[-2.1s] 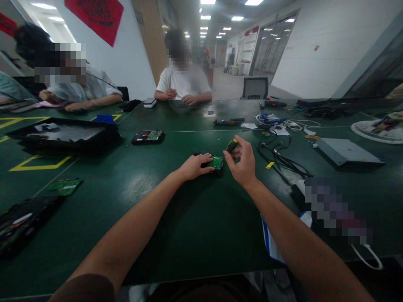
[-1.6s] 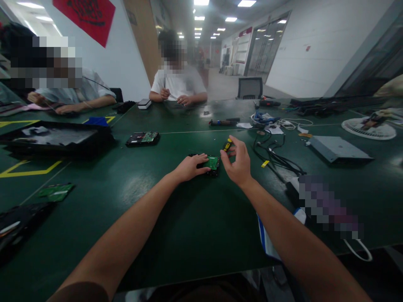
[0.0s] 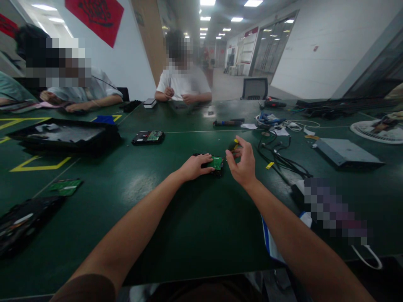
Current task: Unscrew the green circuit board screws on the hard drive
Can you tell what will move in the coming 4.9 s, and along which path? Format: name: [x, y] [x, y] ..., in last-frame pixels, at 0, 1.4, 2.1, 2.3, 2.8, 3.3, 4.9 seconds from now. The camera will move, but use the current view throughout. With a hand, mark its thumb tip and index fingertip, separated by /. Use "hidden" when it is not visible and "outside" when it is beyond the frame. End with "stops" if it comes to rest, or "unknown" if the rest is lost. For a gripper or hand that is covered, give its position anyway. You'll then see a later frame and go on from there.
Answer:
right hand: [229, 152]/[237, 136] [229, 152]/[238, 135] [229, 152]/[235, 136] [234, 147]/[236, 137] [228, 140]/[227, 142] [218, 149]/[225, 149] unknown

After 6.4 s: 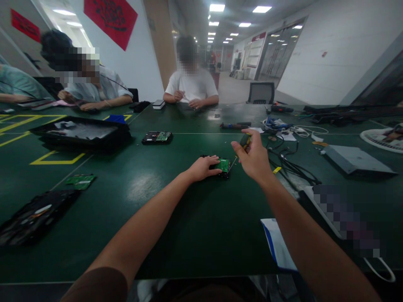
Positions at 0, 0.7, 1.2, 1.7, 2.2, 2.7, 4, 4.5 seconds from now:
right hand: [234, 143]/[243, 132] [237, 156]/[249, 138] [236, 157]/[248, 139] [235, 157]/[246, 138] [232, 152]/[240, 136] [235, 154]/[244, 138] stops

